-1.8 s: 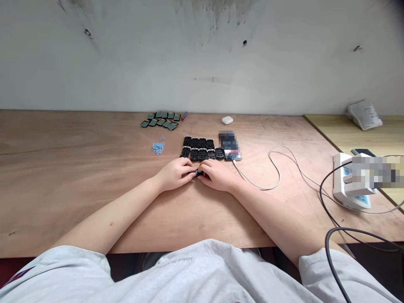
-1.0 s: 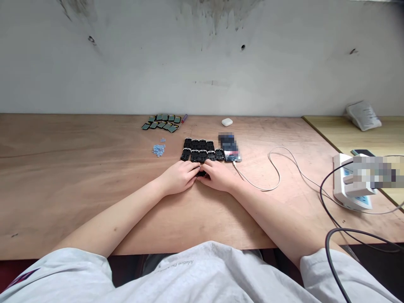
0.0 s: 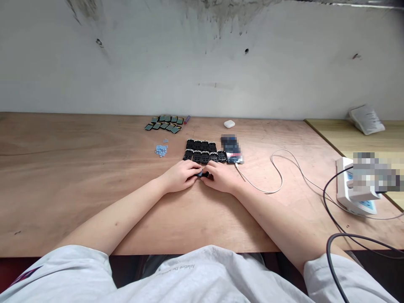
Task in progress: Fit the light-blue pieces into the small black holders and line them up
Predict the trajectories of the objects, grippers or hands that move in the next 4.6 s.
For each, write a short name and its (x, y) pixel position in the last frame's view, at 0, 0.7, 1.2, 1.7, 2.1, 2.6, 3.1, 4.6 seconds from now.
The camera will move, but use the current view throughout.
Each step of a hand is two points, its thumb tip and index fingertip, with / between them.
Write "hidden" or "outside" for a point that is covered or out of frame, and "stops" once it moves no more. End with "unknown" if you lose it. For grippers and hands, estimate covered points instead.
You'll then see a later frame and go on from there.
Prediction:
small black holder: (205, 174) (198, 159) (181, 141) (186, 143) (191, 144) stops
small black holder: (222, 157) (222, 157) (222, 157) (222, 157) hidden hidden hidden (198, 179)
light-blue piece: (200, 174) (195, 160) (193, 154) (192, 149) (191, 145) stops
left hand: (196, 176)/(204, 173) (191, 164)/(193, 162) (182, 144)/(181, 144) (186, 148)/(186, 145) (186, 151)/(187, 144) (163, 146)/(163, 145) (164, 145)/(165, 146) (198, 176)/(198, 176)
right hand: (204, 178)/(203, 174) (206, 172)/(203, 164) (208, 171)/(203, 169) (210, 167)/(206, 168) (212, 162)/(215, 156) (213, 162)/(219, 163) (207, 170)/(210, 171) (198, 186)/(202, 183)

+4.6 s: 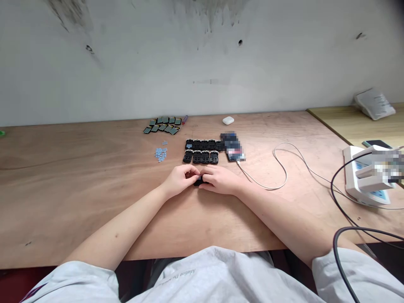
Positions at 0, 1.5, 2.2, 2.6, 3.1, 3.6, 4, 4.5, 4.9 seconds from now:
small black holder: (198, 180) (200, 180) (203, 178) (203, 177) (203, 176) (197, 162) (176, 155) (182, 157) (187, 157)
small black holder: (187, 157) (187, 157) (187, 157) (187, 157) (187, 157) (187, 157) (187, 157) (190, 157) (196, 157)
light-blue piece: hidden hidden hidden (201, 178) (199, 174) (195, 164) (175, 158) (183, 160) (187, 159)
left hand: (199, 176)/(199, 177) (199, 177)/(199, 180) (198, 182)/(204, 179) (198, 180)/(205, 177) (198, 182)/(205, 181) (192, 169)/(194, 165) (178, 159)/(176, 158) (184, 163)/(184, 159) (184, 164)/(186, 157)
right hand: (199, 186)/(203, 183) (201, 184)/(203, 182) (201, 185)/(203, 181) (203, 180)/(206, 180) (203, 180)/(206, 180) (207, 171)/(202, 166) (208, 174)/(203, 173) (207, 174)/(203, 173) (206, 162)/(208, 154)

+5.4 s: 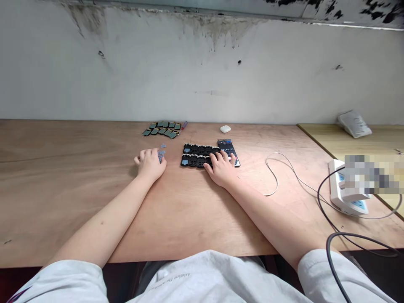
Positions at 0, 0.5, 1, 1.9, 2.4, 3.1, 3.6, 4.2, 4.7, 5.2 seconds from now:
small black holder: (216, 151) (216, 155) hidden hidden (198, 183) (195, 181) (195, 180) (197, 180) stops
left hand: (162, 158)/(160, 152) (162, 159)/(161, 155) (163, 158)/(160, 149) (164, 156)/(168, 154) (176, 162)/(179, 163) (192, 179)/(196, 179) (191, 178)/(196, 177) (193, 179)/(195, 179) (195, 184)/(198, 184) (193, 186)/(198, 183)
right hand: (205, 164)/(209, 157) (207, 163)/(212, 164) (211, 163)/(214, 164) (208, 165)/(211, 170) (198, 191)/(196, 189) (200, 185)/(197, 184) stops

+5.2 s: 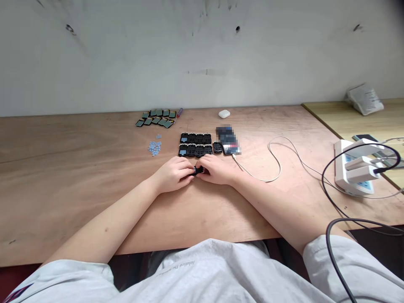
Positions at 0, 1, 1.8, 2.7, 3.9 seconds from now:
small black holder: (198, 170) (199, 170) (169, 137) (182, 140) (182, 140)
small black holder: (217, 148) (217, 148) (217, 148) hidden (193, 170)
light-blue piece: (195, 171) hidden hidden (182, 142) (182, 142)
left hand: (193, 176)/(197, 174) (193, 178)/(200, 171) (170, 143)/(170, 143) (161, 145)/(166, 136) (151, 136)/(155, 130)
right hand: (199, 174)/(197, 171) (199, 174)/(198, 170) (202, 168)/(195, 158) (212, 152)/(214, 153) (199, 174)/(197, 171)

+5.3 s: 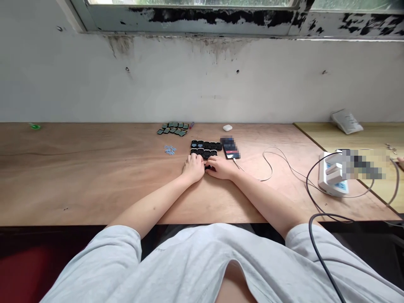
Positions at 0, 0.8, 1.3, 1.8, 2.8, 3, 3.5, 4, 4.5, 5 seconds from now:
small black holder: (207, 167) (206, 166) (209, 164) (208, 165) (187, 147) (184, 150) (189, 153) (193, 153) stops
small black holder: (219, 146) (219, 146) (219, 146) (219, 146) (219, 146) (219, 146) (219, 146) (219, 143) (218, 150) (217, 157)
light-blue piece: hidden (204, 167) (205, 166) (205, 166) (185, 154) (182, 152) (189, 154) (193, 154) stops
left hand: (202, 162)/(202, 163) (203, 170)/(207, 168) (203, 169)/(209, 166) (203, 168)/(206, 168) (185, 151)/(187, 151) (181, 153)/(182, 153) (188, 157)/(189, 153) (184, 153)/(186, 150) (172, 150)/(173, 148) (175, 151)/(177, 150)
right hand: (207, 170)/(206, 168) (206, 171)/(206, 167) (208, 169)/(208, 166) (208, 170)/(206, 165) (209, 162)/(206, 155) (209, 163)/(206, 159) (210, 161)/(208, 159) (211, 155)/(214, 153) (213, 154)/(216, 154) (209, 160)/(214, 164)

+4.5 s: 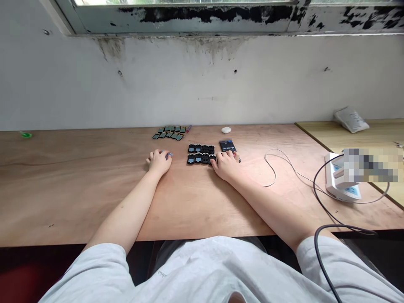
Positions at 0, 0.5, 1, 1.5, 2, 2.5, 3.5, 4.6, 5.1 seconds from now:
small black holder: (217, 156) (216, 164) (215, 172) (207, 176) (203, 175) stops
left hand: (169, 156)/(170, 154) (173, 156)/(174, 155) (171, 157)/(174, 155) (178, 154)/(180, 152) (198, 172)/(199, 173) (202, 176)/(203, 177) stops
right hand: (212, 159)/(216, 159) (208, 165)/(213, 170) (211, 161)/(215, 165) (204, 180)/(207, 180) (205, 179)/(202, 177) stops

